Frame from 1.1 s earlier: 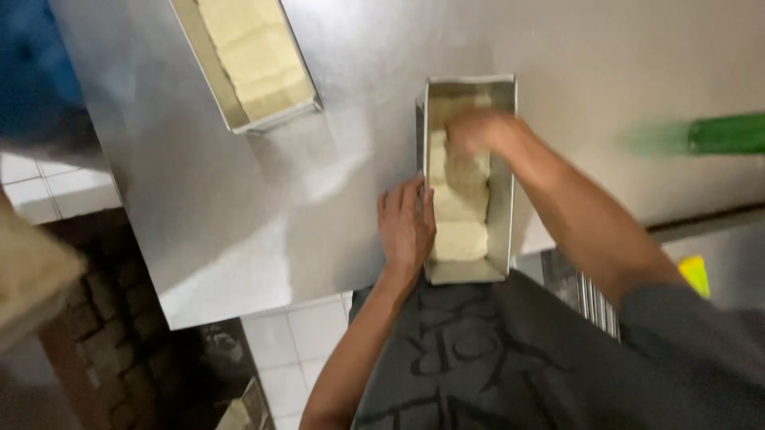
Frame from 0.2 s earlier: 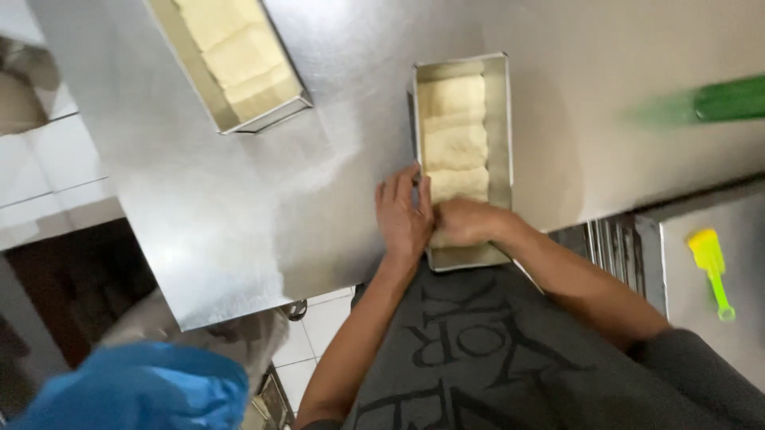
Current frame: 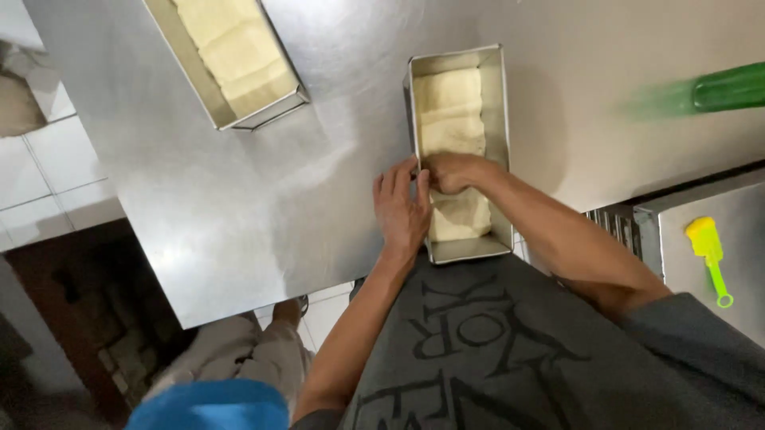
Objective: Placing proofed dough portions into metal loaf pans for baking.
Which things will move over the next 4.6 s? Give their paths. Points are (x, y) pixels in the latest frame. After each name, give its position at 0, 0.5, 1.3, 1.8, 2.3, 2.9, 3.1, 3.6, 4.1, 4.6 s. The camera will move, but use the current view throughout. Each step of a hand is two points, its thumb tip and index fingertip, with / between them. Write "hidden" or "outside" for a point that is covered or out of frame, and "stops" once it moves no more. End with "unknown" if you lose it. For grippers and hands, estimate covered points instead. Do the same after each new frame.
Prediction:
metal loaf pan with pressed dough: (459, 155) (455, 159) (454, 159) (469, 167) (461, 176) (425, 177) (369, 146) (268, 61) (228, 248) hidden
left hand: (424, 175)/(416, 161) (424, 173)/(415, 159) (428, 172)/(419, 161) (429, 174)/(421, 164) (422, 172)/(413, 161) (393, 163)/(378, 150) (352, 191)/(330, 176) (315, 299)/(303, 290) (182, 373)/(174, 363) (105, 415)/(99, 405)
right hand: (428, 185)/(433, 184) (432, 132)/(428, 129) (457, 159)/(465, 159) (479, 233)/(481, 231) (438, 224)/(440, 222) (420, 230)/(423, 216) (385, 184)/(389, 172) (310, 94)/(317, 84) (202, 338)/(201, 328) (107, 401)/(106, 393)

